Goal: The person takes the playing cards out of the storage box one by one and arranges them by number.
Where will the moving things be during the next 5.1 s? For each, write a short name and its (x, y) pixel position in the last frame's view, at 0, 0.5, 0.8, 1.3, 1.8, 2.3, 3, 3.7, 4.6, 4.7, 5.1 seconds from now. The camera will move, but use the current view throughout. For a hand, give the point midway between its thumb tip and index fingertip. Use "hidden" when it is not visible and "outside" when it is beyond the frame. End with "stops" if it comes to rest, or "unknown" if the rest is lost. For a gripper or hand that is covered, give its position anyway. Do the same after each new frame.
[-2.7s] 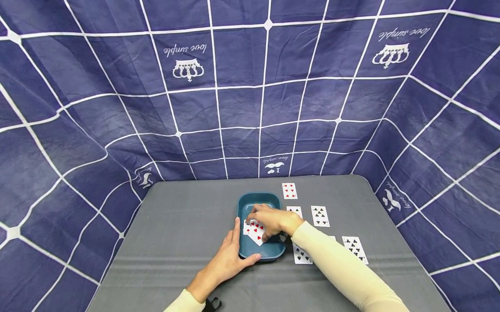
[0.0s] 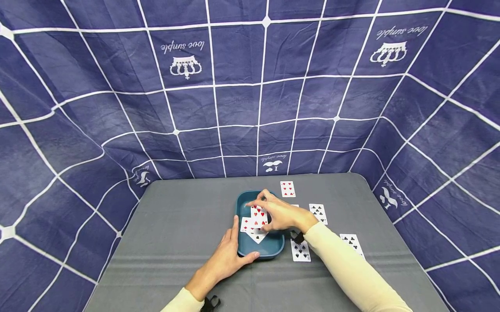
seven of hearts card: (259, 216) (271, 212) (282, 209) (302, 206) (317, 206) (333, 210) (340, 214) stops
right hand: (251, 220) (263, 216) (275, 213) (296, 210) (314, 208) (329, 214) (338, 219) (339, 219) (322, 206) (319, 206) (303, 206)

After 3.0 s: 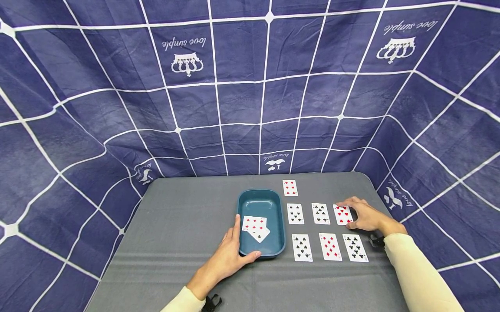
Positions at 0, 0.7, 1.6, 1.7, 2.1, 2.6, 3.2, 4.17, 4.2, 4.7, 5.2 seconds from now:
right hand: (342, 219) (342, 219) (325, 206) (322, 206) (306, 206) (279, 210) (252, 223) (246, 231) (246, 231) (248, 226) (249, 217)

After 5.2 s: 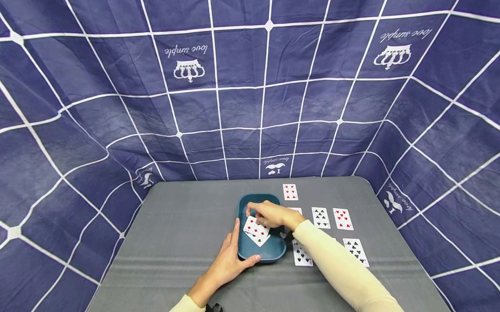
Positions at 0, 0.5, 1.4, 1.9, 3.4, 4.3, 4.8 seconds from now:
six of diamonds card: (255, 229) (257, 220) (268, 208) (280, 202) (313, 193) stops
right hand: (249, 221) (250, 214) (263, 208) (278, 201) (313, 191) stops

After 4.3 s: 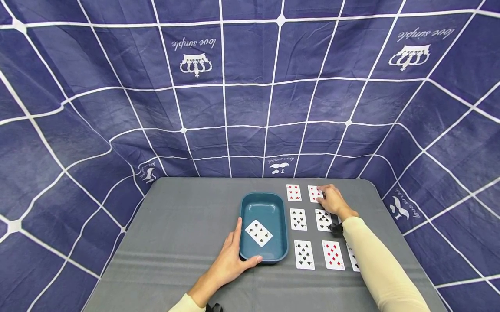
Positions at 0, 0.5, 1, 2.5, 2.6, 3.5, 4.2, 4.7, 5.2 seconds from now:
right hand: (317, 194) (318, 194) (312, 193) (260, 226) (259, 228) (254, 239) (255, 239) (255, 236) (255, 227)

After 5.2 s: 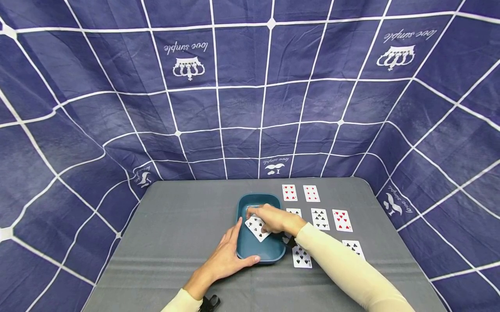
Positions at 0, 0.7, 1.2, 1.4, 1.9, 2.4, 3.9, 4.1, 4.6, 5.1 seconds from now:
six of spades card: (258, 227) (262, 207) (274, 201) (281, 198) (297, 195) (309, 194) (332, 194) stops
right hand: (251, 228) (258, 205) (270, 200) (275, 199) (293, 196) (306, 195) (328, 199) (330, 199) (334, 198) (335, 198)

